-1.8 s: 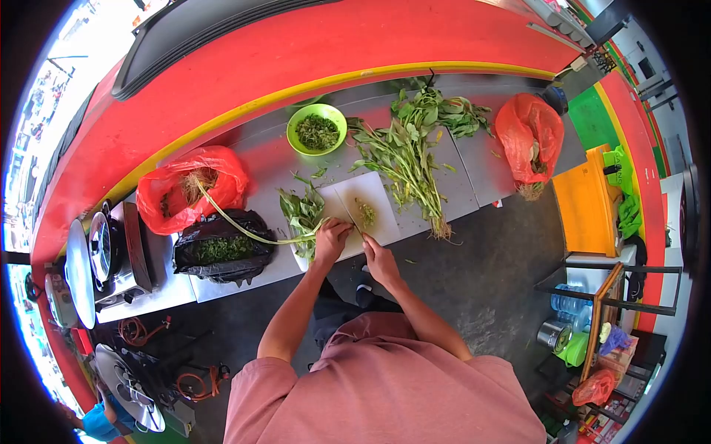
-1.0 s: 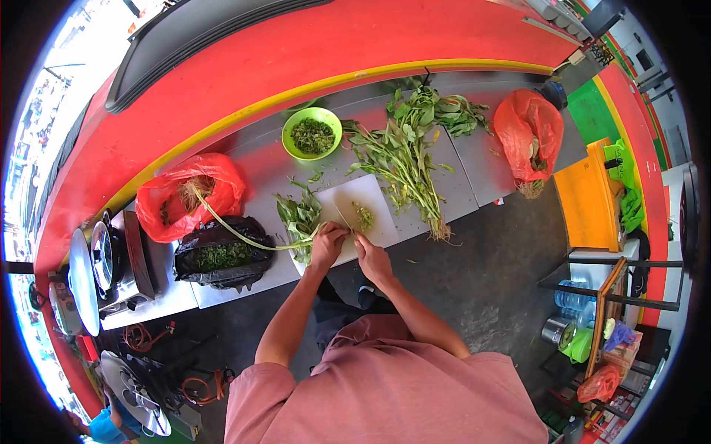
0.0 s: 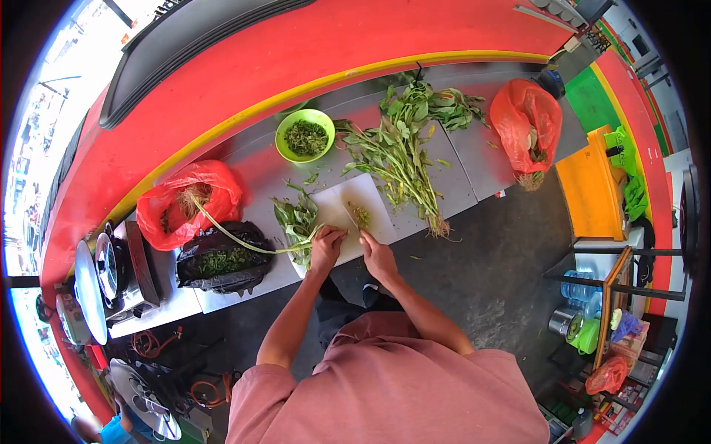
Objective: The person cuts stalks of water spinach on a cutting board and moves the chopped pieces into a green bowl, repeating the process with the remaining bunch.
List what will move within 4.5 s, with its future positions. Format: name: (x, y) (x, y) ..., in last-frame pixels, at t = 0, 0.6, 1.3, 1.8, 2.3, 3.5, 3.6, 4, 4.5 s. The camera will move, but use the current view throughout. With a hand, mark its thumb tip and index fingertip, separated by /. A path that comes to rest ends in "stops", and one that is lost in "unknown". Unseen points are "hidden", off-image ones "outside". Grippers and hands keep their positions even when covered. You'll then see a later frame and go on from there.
kitchen knife: (354, 221) (343, 223) (342, 226) (336, 222) (351, 227) (341, 225) stops

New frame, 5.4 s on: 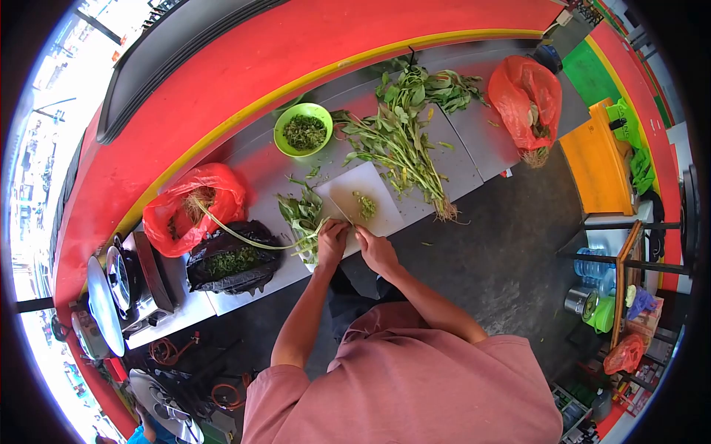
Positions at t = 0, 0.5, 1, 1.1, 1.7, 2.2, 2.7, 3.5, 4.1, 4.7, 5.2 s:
kitchen knife: (345, 216) (341, 217) (358, 210) (363, 210) (358, 205) (363, 212) (362, 231) (362, 232) (348, 214) stops
right hand: (357, 232)/(356, 220) (359, 236)/(358, 223) (366, 226)/(367, 217) (370, 225)/(370, 215) (368, 231)/(370, 213) (371, 232)/(370, 218) (378, 252)/(376, 242) (377, 253)/(375, 241) (361, 231)/(360, 221) (359, 231)/(358, 221) (363, 239)/(362, 230)

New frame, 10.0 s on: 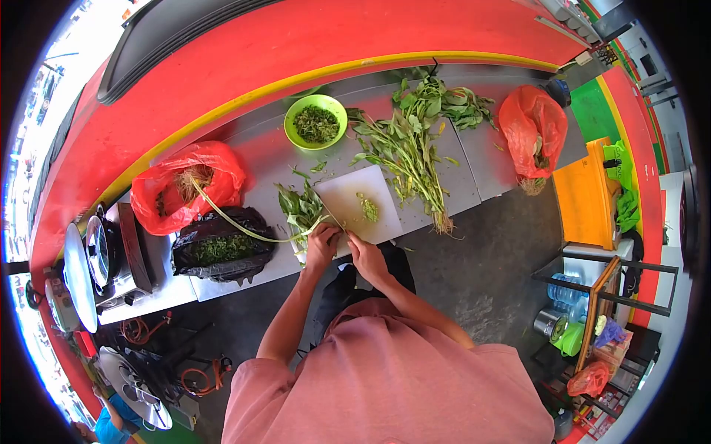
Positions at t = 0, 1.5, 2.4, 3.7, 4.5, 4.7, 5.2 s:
kitchen knife: (336, 220) (333, 222) (341, 218) (354, 223) (346, 215) stops

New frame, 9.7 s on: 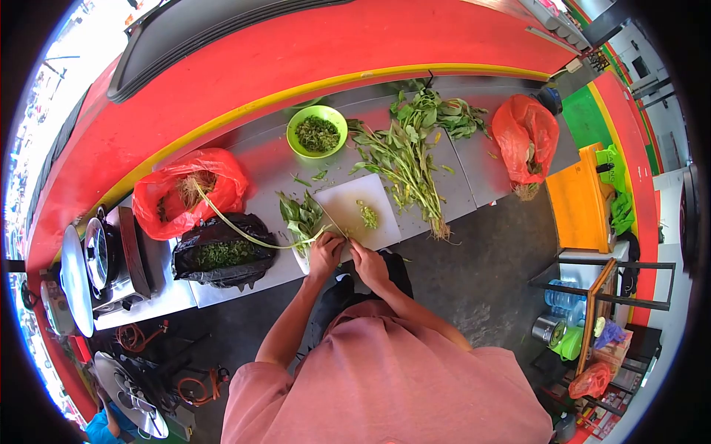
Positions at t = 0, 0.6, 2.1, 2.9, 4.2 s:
kitchen knife: (338, 228) (338, 226) (335, 222) (358, 221) (343, 227)
right hand: (352, 248)/(352, 238) (350, 246)/(350, 234) (347, 241)/(348, 231) (363, 238)/(365, 230) (352, 245)/(354, 236)

